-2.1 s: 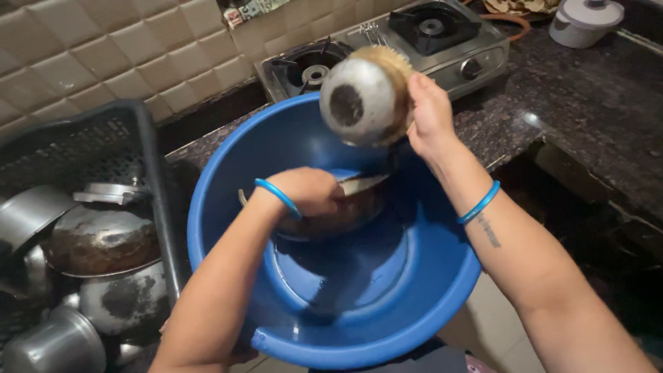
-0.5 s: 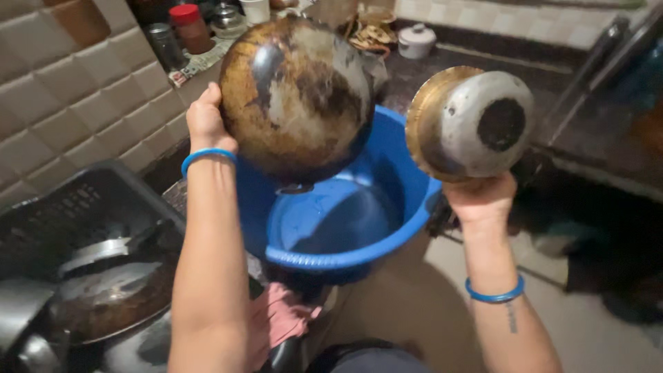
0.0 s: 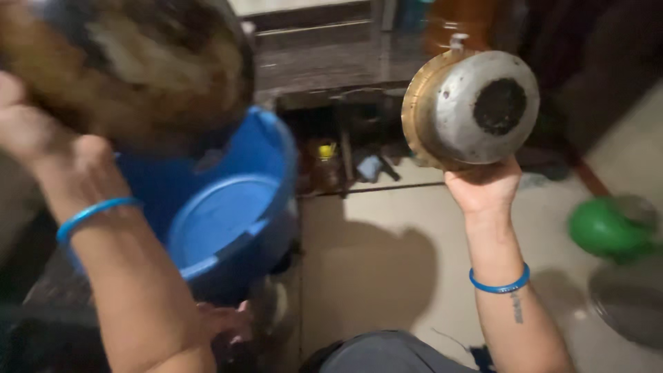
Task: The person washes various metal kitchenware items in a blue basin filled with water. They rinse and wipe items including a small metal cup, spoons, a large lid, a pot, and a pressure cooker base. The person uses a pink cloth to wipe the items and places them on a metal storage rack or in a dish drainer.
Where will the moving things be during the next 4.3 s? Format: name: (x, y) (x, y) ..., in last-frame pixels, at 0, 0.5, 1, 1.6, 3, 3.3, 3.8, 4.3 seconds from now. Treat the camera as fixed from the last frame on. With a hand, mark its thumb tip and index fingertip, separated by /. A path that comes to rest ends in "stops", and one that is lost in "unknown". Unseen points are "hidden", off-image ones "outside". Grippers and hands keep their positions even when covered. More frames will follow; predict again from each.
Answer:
large blackened wok: (129, 70) (361, 59) (618, 168) outside outside outside outside outside
steel bowl stacked with a gold-rimmed dish: (471, 110) outside outside hidden outside outside outside outside
left hand: outside/(26, 64) (279, 97)/(300, 78) (525, 177)/(568, 164) outside outside outside outside outside
right hand: (501, 129)/(484, 104) outside outside unknown

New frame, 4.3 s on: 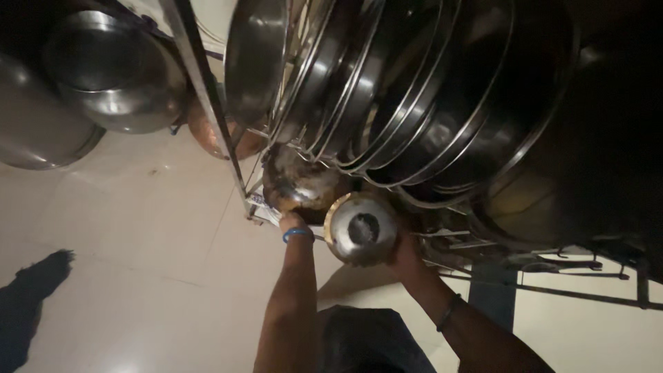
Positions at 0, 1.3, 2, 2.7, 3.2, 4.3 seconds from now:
large blackened wok: (302, 184) (282, 203) (282, 203) hidden hidden hidden
steel bowl stacked with a gold-rimmed dish: (360, 229) (352, 215) (358, 226) hidden hidden hidden
left hand: (286, 205)/(294, 216) (386, 202)/(379, 187) (345, 202)/(342, 196) outside unknown
right hand: (397, 216)/(380, 212) (394, 194)/(390, 190) (369, 227)/(360, 225) outside unknown

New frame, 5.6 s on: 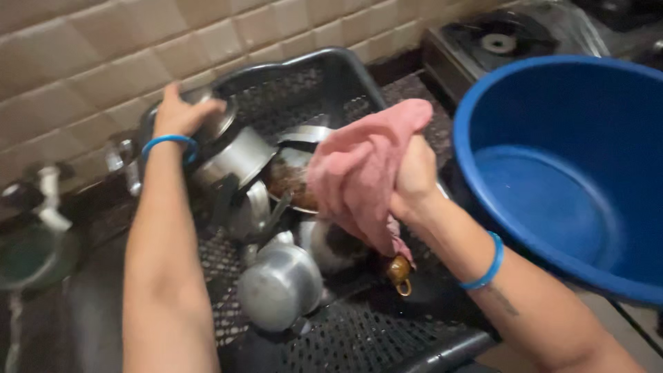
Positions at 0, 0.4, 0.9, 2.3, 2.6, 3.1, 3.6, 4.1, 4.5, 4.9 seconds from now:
pink cloth: (363, 171) (368, 182) (290, 224) (319, 228) (293, 265) (305, 254) (294, 272) (303, 237) (336, 190) (309, 216)
small steel cup: (212, 116) (198, 188) (137, 279) (159, 275) (144, 270) (187, 260) (157, 303) (216, 247) (236, 261) (208, 262)
left hand: (221, 108)/(175, 81) (200, 122)/(255, 112) (219, 171)/(265, 148) (211, 167)/(237, 134) (204, 168)/(229, 132) (210, 162)/(239, 143) (207, 169)/(252, 151) (232, 162)/(249, 168) (252, 164)/(273, 173) (255, 194)/(275, 190)
right hand: (384, 115)/(352, 123) (438, 216)/(320, 178) (246, 235)/(261, 142) (270, 218)/(257, 198) (249, 226)/(250, 215) (251, 239)/(239, 227) (243, 271)/(225, 223) (303, 134)/(300, 162) (348, 113)/(303, 124) (276, 169)/(266, 138)

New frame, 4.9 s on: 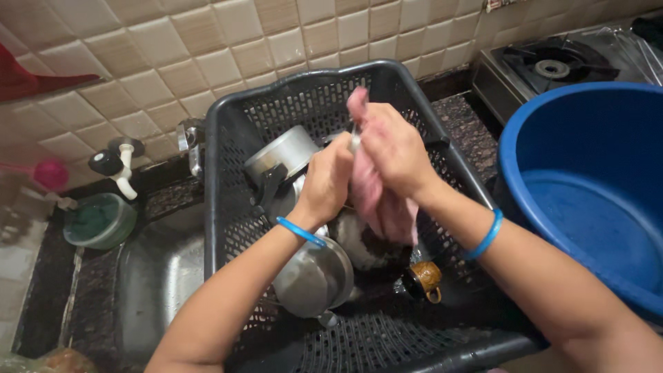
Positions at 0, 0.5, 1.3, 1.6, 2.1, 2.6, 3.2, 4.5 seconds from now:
pink cloth: (378, 181) (392, 210) (329, 131) (357, 173) (375, 182) (390, 182) (377, 144) (377, 146)
small steel cup: (352, 155) (337, 135) (340, 133) (341, 132) (324, 144) (340, 166) (338, 162) (341, 153)
left hand: (347, 150)/(353, 157) (360, 172)/(357, 166) (304, 134)/(334, 125) (352, 152)/(347, 154) (354, 173)/(350, 162) (300, 108)/(330, 122) (328, 129)/(344, 124) (330, 126)/(341, 112)
right hand: (365, 132)/(357, 111) (377, 114)/(347, 129) (341, 189)/(314, 143) (347, 170)/(342, 96) (358, 117)/(343, 142) (371, 127)/(354, 146) (332, 204)/(340, 161) (346, 190)/(338, 166)

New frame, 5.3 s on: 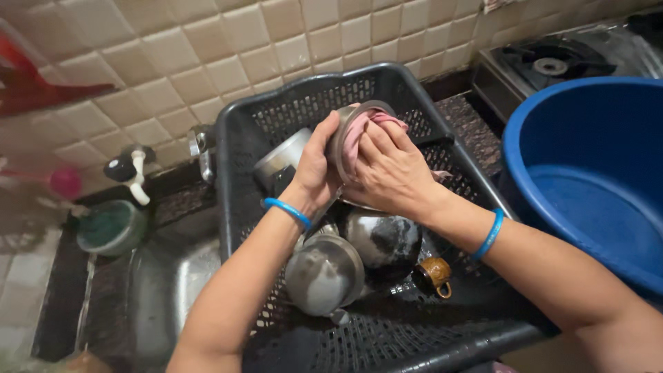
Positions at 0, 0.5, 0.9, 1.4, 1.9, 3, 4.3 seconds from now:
pink cloth: (368, 133) (418, 208) (403, 149) (537, 154) hidden (439, 182) (430, 245)
small steel cup: (357, 138) (388, 143) (386, 132) (526, 148) (552, 232) hidden (572, 233)
small brown mug: (433, 274) (433, 274) (433, 274) (433, 274) (433, 274) hidden (364, 195)
left hand: (333, 113)/(365, 110) (394, 157)/(382, 112) (369, 125)/(376, 108) (494, 155)/(494, 131) (542, 234)/(546, 213) (440, 304)/(438, 284) (359, 165)/(379, 177)
right hand: (345, 187)/(349, 141) (393, 176)/(379, 159) (389, 185)/(392, 161) (541, 194)/(546, 184) (564, 244)/(561, 237) (440, 202)/(464, 203) (367, 187)/(378, 158)

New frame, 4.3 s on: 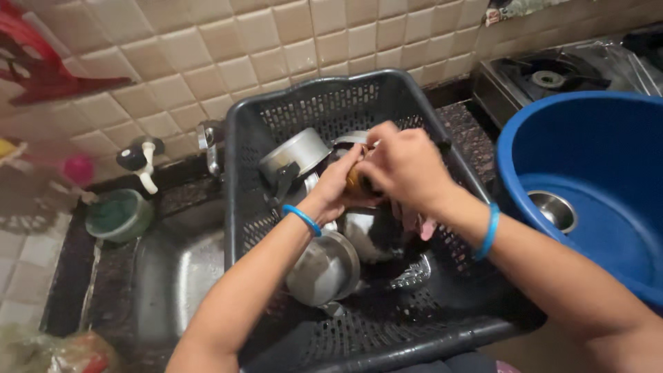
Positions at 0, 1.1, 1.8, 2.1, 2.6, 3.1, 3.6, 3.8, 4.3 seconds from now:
pink cloth: (416, 218) (384, 241) (381, 247) (384, 253) (392, 236) (418, 202) (396, 232) (400, 237) (397, 226)
small brown mug: (358, 176) (353, 159) (350, 188) (355, 192) (374, 179) (381, 170) (385, 167) (383, 159) (384, 156)
left hand: (354, 148)/(374, 160) (346, 148)/(364, 158) (355, 153)/(373, 176) (360, 152)/(382, 173) (361, 156)/(376, 146) (367, 160)/(374, 164) (377, 174)/(375, 165) (377, 183)/(376, 169) (382, 174)/(378, 165)
right hand: (359, 166)/(369, 140) (357, 199)/(339, 174) (361, 216)/(344, 199) (369, 205)/(361, 170) (389, 185)/(384, 125) (422, 136)/(421, 116) (389, 205)/(376, 156) (398, 202)/(383, 176) (382, 183)/(380, 148)

